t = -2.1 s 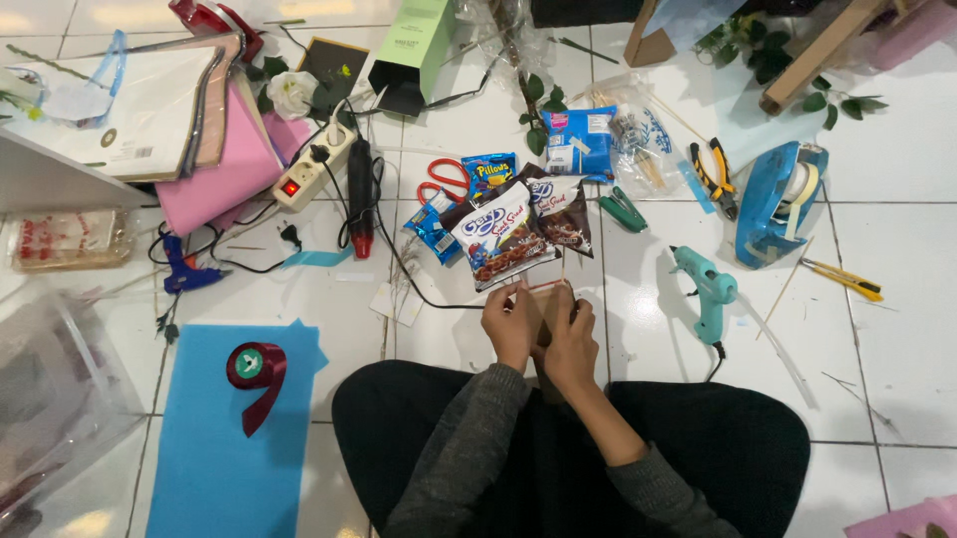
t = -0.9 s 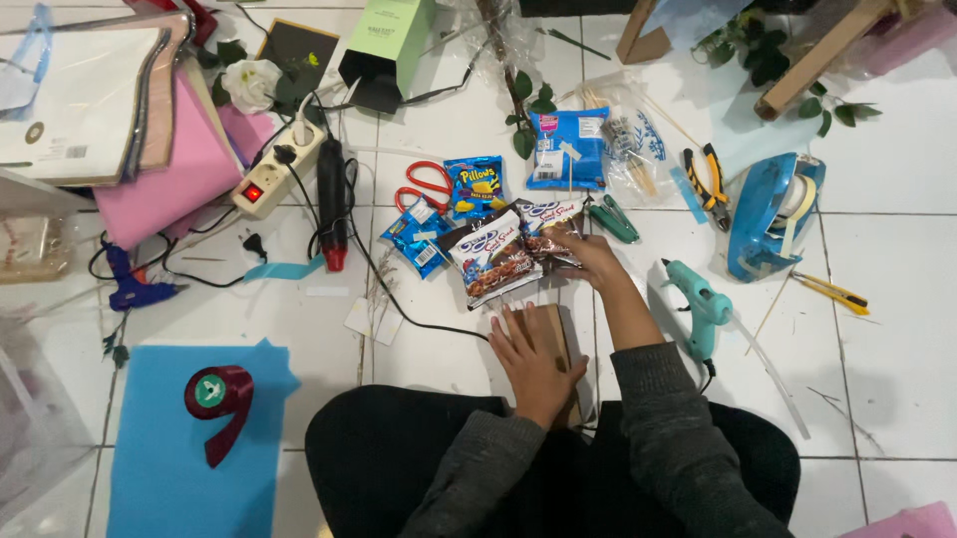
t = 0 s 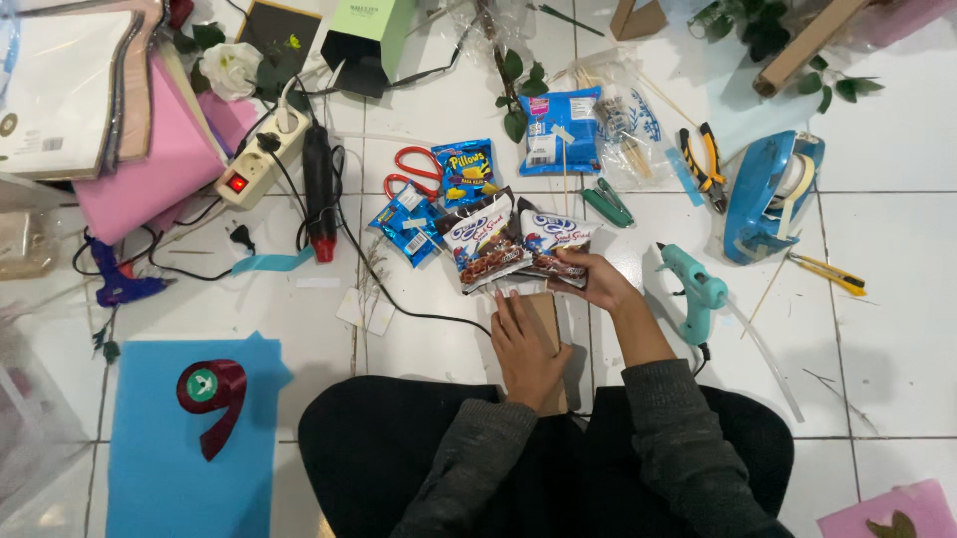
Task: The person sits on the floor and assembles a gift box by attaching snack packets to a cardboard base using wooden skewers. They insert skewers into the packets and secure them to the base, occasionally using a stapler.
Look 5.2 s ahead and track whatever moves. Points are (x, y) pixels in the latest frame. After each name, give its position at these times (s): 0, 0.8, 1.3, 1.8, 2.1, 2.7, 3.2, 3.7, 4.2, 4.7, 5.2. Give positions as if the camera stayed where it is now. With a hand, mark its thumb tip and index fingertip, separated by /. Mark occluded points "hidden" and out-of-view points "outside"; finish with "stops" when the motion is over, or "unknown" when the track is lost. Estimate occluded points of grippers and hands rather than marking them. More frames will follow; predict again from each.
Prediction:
white and brown Gery snack packet on a skewer: (484, 242) (483, 237) (523, 235) (531, 239) (533, 242) (524, 254) (504, 247) stops
white and brown Gery snack packet on a skewer: (555, 245) (562, 248) (578, 252) (602, 249) (603, 252) (604, 243) (572, 248) stops
left hand: (561, 346)/(513, 291) (562, 341)/(503, 301) (574, 349)/(524, 298) (577, 353)/(532, 300) (575, 352)/(529, 303) (572, 347)/(526, 302) (567, 344)/(515, 295) (558, 349)/(524, 294) (558, 332)/(535, 282) (558, 331)/(539, 271) (560, 327)/(544, 274)
right hand: (556, 247)/(555, 255) (495, 254)/(474, 237) (486, 214)/(528, 185) (476, 230)/(519, 216) (482, 236)/(521, 227) (464, 260)/(506, 234) (545, 186)/(578, 171) (574, 268)/(567, 239) (541, 248)/(547, 236) (546, 256)/(554, 245) (541, 256)/(550, 247)

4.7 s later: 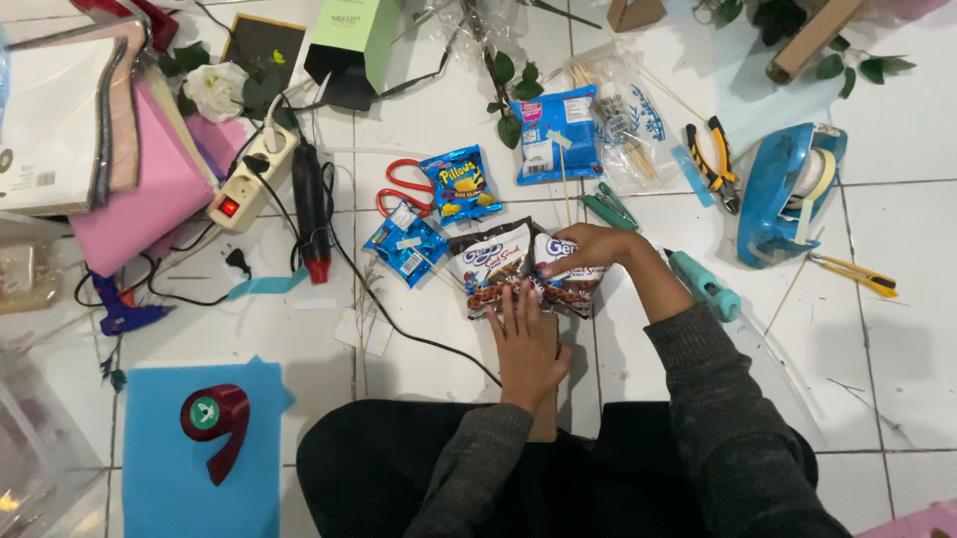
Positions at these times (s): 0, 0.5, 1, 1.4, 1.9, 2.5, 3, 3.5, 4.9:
white and brown Gery snack packet on a skewer: (495, 267) (495, 269) (495, 269) (492, 269) (496, 270) (506, 287) (508, 300) (505, 291) (518, 293)
white and brown Gery snack packet on a skewer: (568, 273) (569, 272) (568, 279) (575, 275) (563, 283) (568, 289) (573, 299) (574, 297) (580, 305)
brown cardboard base: (540, 374) (538, 375) (539, 375) (539, 372) (535, 382) (536, 398) stops
left hand: (560, 349)/(536, 290) (562, 345)/(542, 291) (562, 347)/(540, 293) (563, 346)/(540, 293) (568, 332)/(540, 293) (533, 260)/(524, 244) (552, 283)/(526, 267) (567, 333)/(556, 241) (530, 307)/(536, 234)
right hand: (544, 271)/(554, 257) (538, 272)/(548, 261) (537, 282)/(544, 269) (535, 292)/(520, 256) (542, 284)/(533, 253) (553, 259)/(556, 252) (562, 267)/(556, 260) (546, 313)/(555, 268) (571, 313)/(560, 279)

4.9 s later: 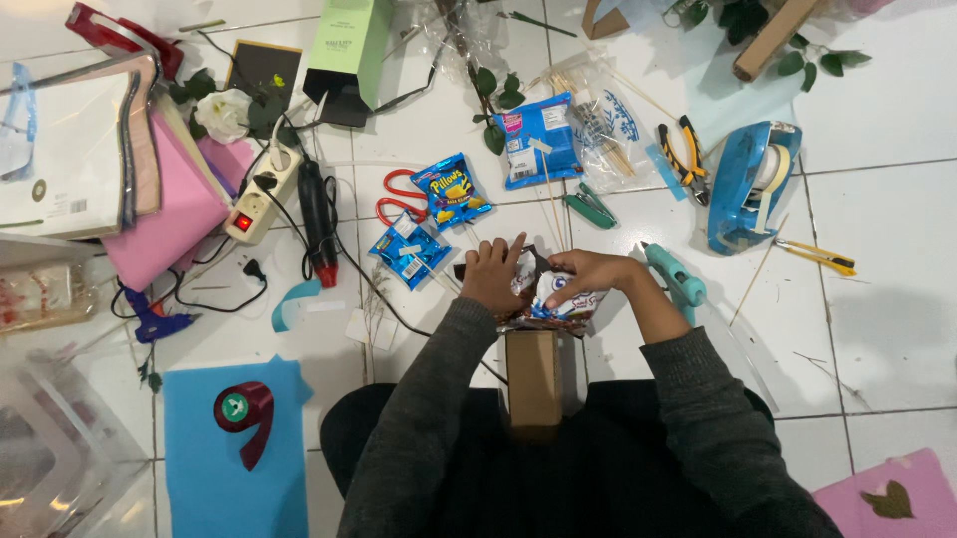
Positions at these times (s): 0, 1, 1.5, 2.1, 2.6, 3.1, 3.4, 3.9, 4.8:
white and brown Gery snack packet on a skewer: (508, 287) (494, 301) (491, 300) (487, 291) (484, 291) (481, 295) (485, 299) (503, 294) (506, 266)
white and brown Gery snack packet on a skewer: (564, 296) (554, 297) (551, 295) (544, 294) (548, 295) (548, 298) (548, 296) (573, 273) (692, 208)
brown cardboard base: (534, 383) (534, 383) (534, 383) (534, 383) (534, 383) (534, 383) (536, 383) (531, 376) (515, 344)
left hand: (520, 299)/(523, 232) (524, 250)/(512, 260) (522, 259)/(501, 247) (538, 312)/(532, 260) (529, 308)/(507, 256) (545, 324)/(501, 272) (561, 361)/(479, 319) (558, 374)/(504, 324) (545, 341)/(491, 302)
right hand: (555, 303)/(547, 272) (530, 302)/(538, 268) (537, 256)/(544, 261) (535, 257)/(543, 259) (544, 291)/(562, 282) (533, 302)/(545, 290) (538, 296)/(549, 288) (562, 271)/(578, 264) (671, 225)/(716, 194)

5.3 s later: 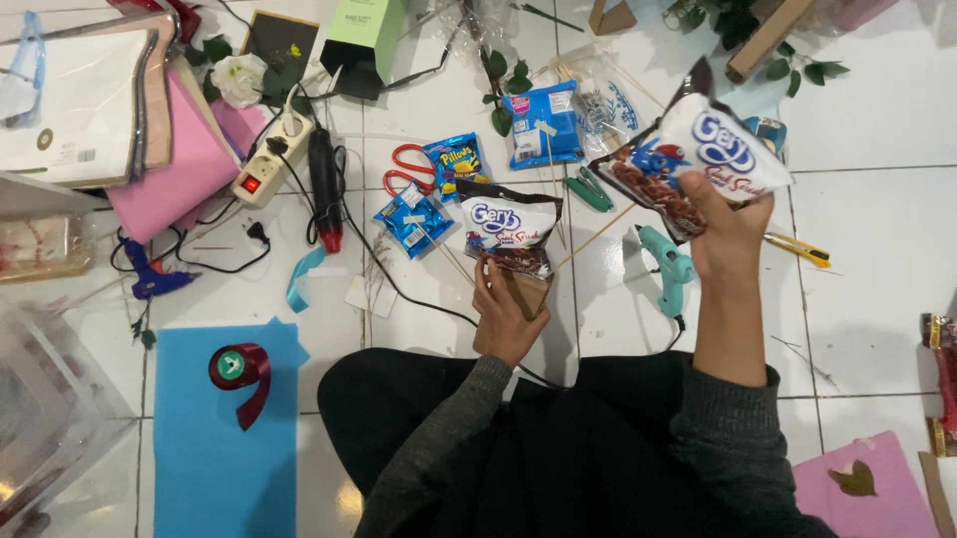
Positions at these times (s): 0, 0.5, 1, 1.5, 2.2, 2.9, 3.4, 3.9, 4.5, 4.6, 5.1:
white and brown Gery snack packet on a skewer: (508, 229) (499, 226) (503, 226) (508, 226) (507, 227) (496, 230) (494, 229) (494, 242) (499, 240) stops
white and brown Gery snack packet on a skewer: (694, 157) (676, 149) (672, 148) (647, 155) (635, 166) (580, 232) (575, 239) (566, 246) (555, 248) (555, 250) (563, 251)
brown cardboard base: (513, 311) (514, 309) (516, 309) (517, 308) (517, 310) (516, 305) (515, 314) (514, 329) stops
left hand: (541, 306)/(487, 259) (542, 304)/(491, 255) (542, 303)/(494, 255) (544, 304)/(497, 256) (542, 305)/(498, 255) (546, 299)/(488, 254) (538, 306)/(505, 256) (536, 314)/(510, 264) (541, 319)/(529, 267) stops
right hand: (677, 175)/(726, 143) (660, 169)/(705, 138) (656, 168)/(695, 139) (628, 171)/(663, 142) (618, 178)/(648, 155) (573, 237)/(590, 216) (570, 249)/(576, 230) (561, 250)/(608, 234) (543, 251)/(538, 224) (538, 252)/(537, 225) (554, 238)/(560, 199)

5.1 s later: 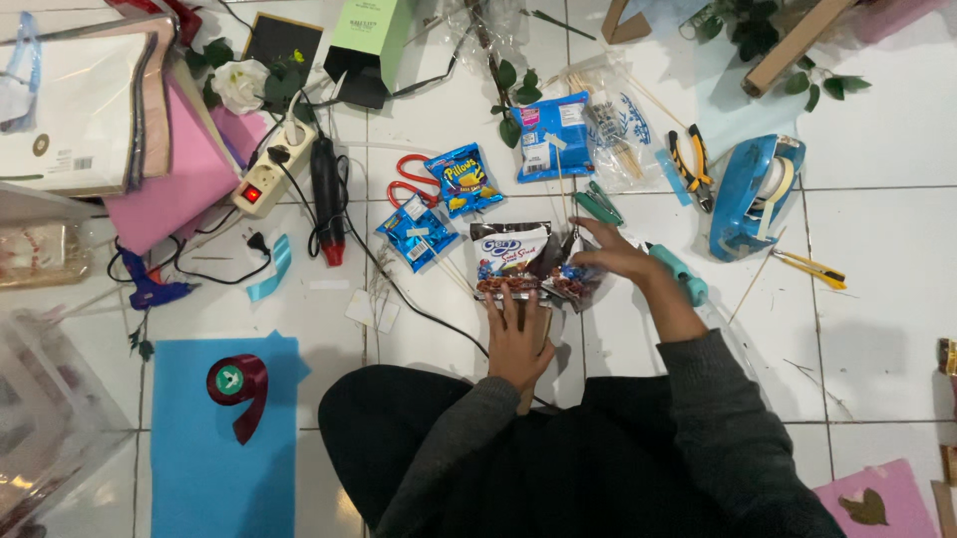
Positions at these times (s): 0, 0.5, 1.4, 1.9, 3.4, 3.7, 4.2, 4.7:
white and brown Gery snack packet on a skewer: (510, 259) (521, 264) (507, 267) (507, 266) (501, 270) (498, 270) (515, 279) (516, 284)
white and brown Gery snack packet on a skewer: (573, 272) (583, 286) (571, 292) (565, 282) (562, 286) (558, 290) (579, 293) (574, 288)
brown cardboard base: (526, 351) (529, 354) (524, 357) (521, 354) (514, 345) (517, 347) (540, 367) (541, 368)
left hand: (547, 339)/(534, 290) (549, 348)/(541, 301) (548, 346)/(533, 307) (547, 346)/(534, 307) (546, 339)/(494, 302) (547, 337)/(495, 304) (543, 338)/(504, 318) (540, 245)/(537, 253)
right hand: (565, 260)/(571, 217) (553, 277)/(567, 272) (561, 272)/(556, 268) (543, 265)/(556, 248) (549, 282)/(554, 264) (553, 282)/(557, 264) (562, 267)/(556, 256) (556, 260)/(559, 249)

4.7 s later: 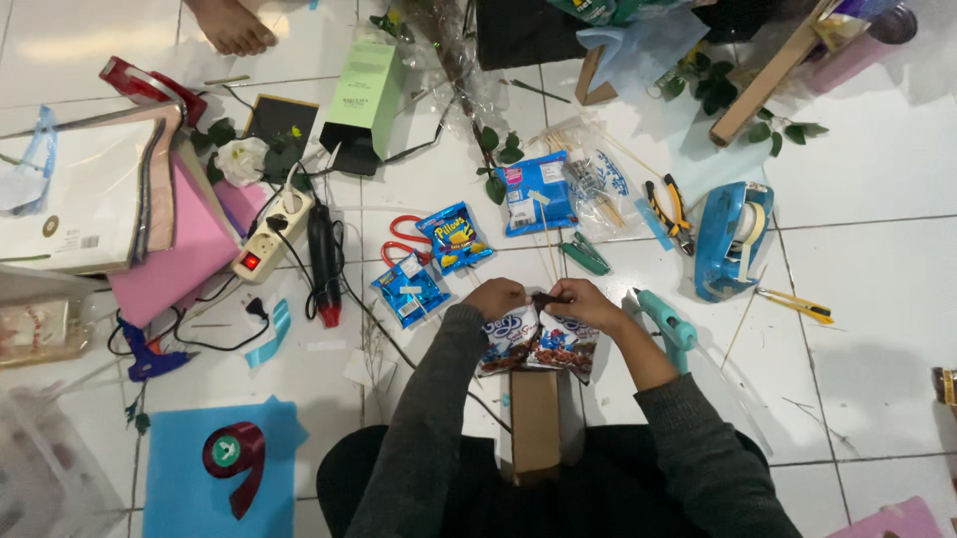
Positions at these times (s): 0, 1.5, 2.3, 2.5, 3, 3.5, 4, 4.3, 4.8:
white and brown Gery snack packet on a skewer: (507, 336) (507, 338) (506, 340) (506, 341) (506, 344) (507, 342) (496, 339) (494, 340) (483, 344)
small green stapler: (583, 254) (557, 275) (543, 281) (544, 282) (539, 280) (577, 243) (589, 268) stops
left hand: (527, 297)/(525, 304) (536, 302)/(529, 297) (531, 307)/(517, 291) (533, 310)/(519, 292) (547, 308)/(534, 308) (526, 281)/(523, 286) (539, 351)/(538, 314) (532, 354)/(525, 319) (557, 406)/(531, 353)
right hand: (544, 311)/(546, 300) (554, 283)/(555, 266) (544, 286)/(536, 273) (543, 288)/(534, 276) (539, 287)/(534, 277) (578, 256)/(584, 231) (556, 336)/(540, 304) (536, 356)/(535, 305) (565, 321)/(582, 313)

